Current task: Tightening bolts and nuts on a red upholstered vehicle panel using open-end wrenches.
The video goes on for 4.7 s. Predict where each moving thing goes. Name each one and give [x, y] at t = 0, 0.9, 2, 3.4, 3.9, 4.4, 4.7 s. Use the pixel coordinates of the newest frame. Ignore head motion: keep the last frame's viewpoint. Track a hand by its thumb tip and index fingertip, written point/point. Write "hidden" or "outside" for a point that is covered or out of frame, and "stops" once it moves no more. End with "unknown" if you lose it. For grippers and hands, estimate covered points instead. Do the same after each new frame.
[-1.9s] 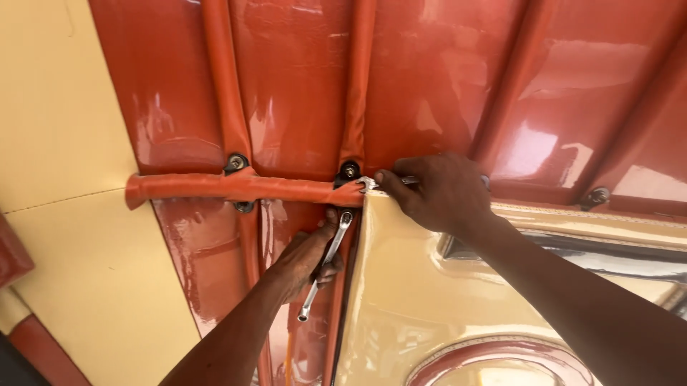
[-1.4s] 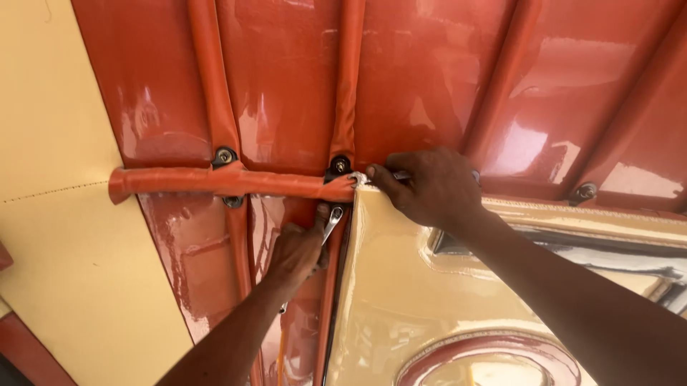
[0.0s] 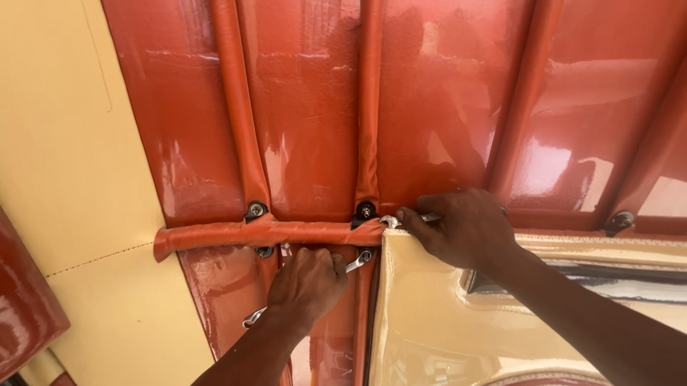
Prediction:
long silver ring wrench: [308, 288] [310, 305] [444, 226] [454, 219] [454, 221] [453, 226] [449, 223]
short silver open-end wrench: [427, 219] [451, 220] [546, 211] [552, 233] [549, 237] [551, 206] [538, 197]
left hand: [336, 255]/[328, 280] [343, 289]/[327, 298] [480, 227]/[472, 218] [498, 219]/[473, 209] [494, 219]/[474, 221] [491, 231]/[482, 227] [491, 224]/[485, 219]
right hand: [399, 211]/[425, 225] [432, 213]/[451, 221] [544, 216]/[536, 210] [509, 285]/[540, 224] [525, 251]/[542, 231] [550, 206]/[538, 200] [541, 202]/[526, 201]

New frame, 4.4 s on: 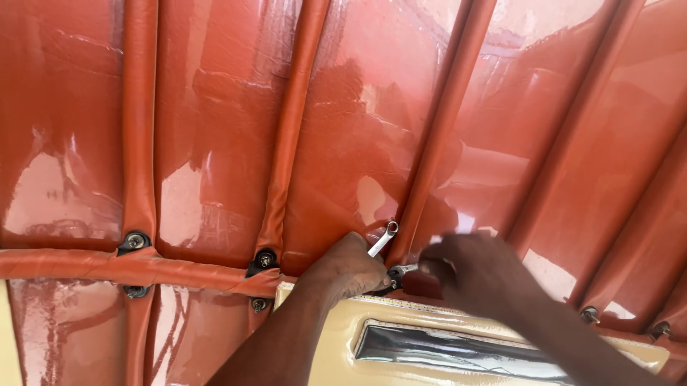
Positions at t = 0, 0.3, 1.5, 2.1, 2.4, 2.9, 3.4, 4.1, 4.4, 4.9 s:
long silver ring wrench: [349, 273] [345, 270] [349, 272] [334, 259] [317, 261] [275, 259] [294, 270] stops
short silver open-end wrench: [432, 265] [421, 256] [424, 277] [413, 274] [404, 276] [372, 266] [401, 266] [385, 238] [383, 236] [380, 241]
left hand: [381, 283]/[375, 277] [382, 276]/[379, 270] [380, 269]/[368, 258] [381, 260]/[359, 255] [373, 262]/[343, 265] [370, 263]/[340, 274] [365, 255]/[337, 270] [364, 252]/[342, 264] [355, 253]/[339, 260] [352, 255]/[338, 258]
right hand: [430, 265]/[423, 258] [423, 260]/[412, 258] [385, 298]/[426, 278] [414, 276]/[416, 279] [407, 276]/[407, 277] [366, 262]/[374, 271] [393, 262]/[400, 268] [378, 249]/[389, 245] [380, 249]/[385, 232] [370, 252]/[378, 239]

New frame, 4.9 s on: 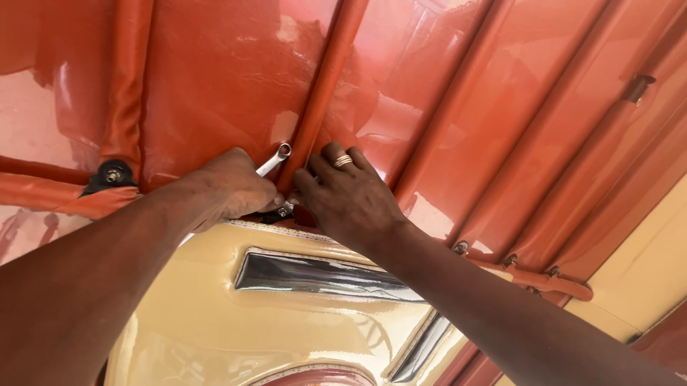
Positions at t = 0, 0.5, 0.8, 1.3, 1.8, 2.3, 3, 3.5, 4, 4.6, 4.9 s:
long silver ring wrench: [218, 212] [206, 213] [208, 213] [207, 213] [212, 208] [217, 206] [193, 206] [209, 210] [307, 250] [316, 250] [316, 241]
short silver open-end wrench: [310, 189] [307, 188] [314, 190] [315, 195] [314, 199] [320, 197] [305, 200] [384, 211] [395, 228] [382, 222] [388, 231]
left hand: [280, 203]/[265, 206] [279, 198]/[266, 199] [282, 194]/[267, 194] [286, 195]/[270, 199] [283, 195]/[270, 198] [287, 196]/[272, 201] [259, 191]/[235, 209] [255, 204]/[228, 205] [356, 222]/[342, 226] [369, 228]/[349, 224] [363, 228]/[351, 216]
right hand: [298, 200]/[308, 187] [293, 194]/[306, 185] [296, 196]/[310, 187] [308, 201]/[314, 195] [305, 197]/[317, 201] [309, 196]/[318, 198] [307, 196]/[305, 197] [381, 210]/[382, 209] [388, 230]/[380, 227] [378, 226]/[371, 219] [379, 235]/[385, 230]

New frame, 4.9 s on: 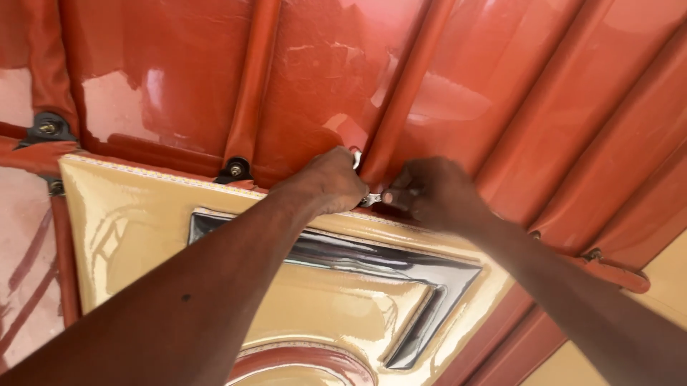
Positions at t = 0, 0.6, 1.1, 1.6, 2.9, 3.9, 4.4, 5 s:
short silver open-end wrench: [399, 196] [399, 207] [390, 187] [388, 179] [398, 189] [401, 216] [419, 208] [397, 202]
left hand: [369, 192]/[358, 183] [365, 202]/[348, 185] [358, 206]/[343, 189] [376, 200]/[346, 182] [368, 198]/[353, 184] [374, 197]/[352, 182] [352, 190]/[350, 190] [349, 189]/[349, 193]
right hand: [388, 200]/[396, 197] [382, 209]/[394, 203] [378, 195]/[379, 183] [378, 185]/[390, 173] [391, 186]/[399, 184] [396, 212]/[405, 217] [415, 204]/[414, 199] [395, 195]/[394, 192]

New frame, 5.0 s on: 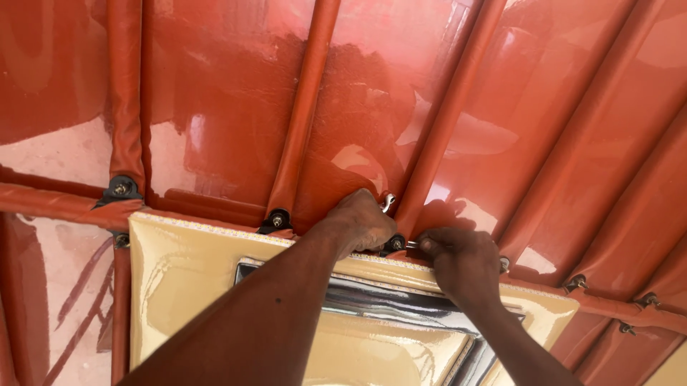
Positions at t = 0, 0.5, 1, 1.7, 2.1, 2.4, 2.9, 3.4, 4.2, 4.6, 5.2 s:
long silver ring wrench: [352, 241] [358, 244] [354, 246] [349, 250] [353, 248] [354, 245] [357, 243] [399, 271] [412, 258] [415, 264] [416, 269]
short silver open-end wrench: [427, 247] [451, 239] [427, 232] [426, 242] [428, 240] [430, 246] [457, 250] [534, 269] [521, 263] stops
left hand: [382, 235]/[380, 239] [399, 234]/[382, 227] [394, 251]/[385, 244] [393, 249]/[376, 230] [393, 246]/[381, 231] [393, 246]/[379, 233] [402, 246]/[388, 225] [470, 260]/[460, 257] [472, 253]/[467, 252] [474, 259]/[463, 240] [485, 255]/[464, 240]
right hand: [425, 240]/[424, 236] [454, 232]/[450, 229] [427, 230]/[418, 225] [411, 255]/[424, 244] [410, 243]/[433, 236] [411, 246]/[431, 246] [456, 248]/[461, 253] [533, 268]/[536, 270] [514, 263]/[504, 254] [508, 263]/[514, 263] [505, 262]/[510, 270]

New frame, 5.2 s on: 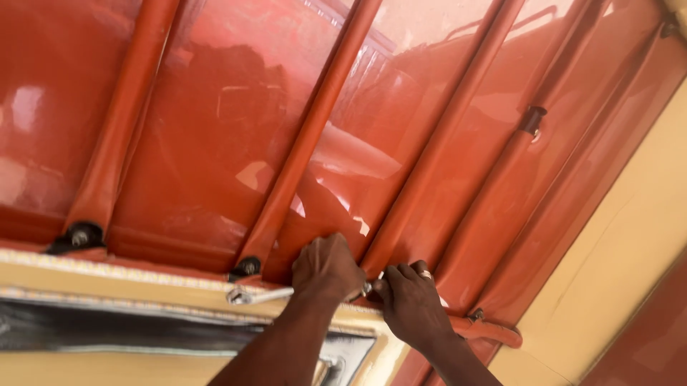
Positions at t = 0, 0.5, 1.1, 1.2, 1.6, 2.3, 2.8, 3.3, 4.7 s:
short silver open-end wrench: [389, 283] [382, 290] [376, 279] [375, 275] [418, 310] [379, 284] [378, 281] [374, 274] [385, 278]
right hand: [377, 280]/[382, 287] [373, 285]/[372, 299] [366, 286]/[369, 281] [365, 285]/[368, 278] [422, 322]/[401, 305] [368, 285]/[380, 289] [368, 286]/[367, 281] [361, 281]/[377, 278] [369, 280]/[382, 273]

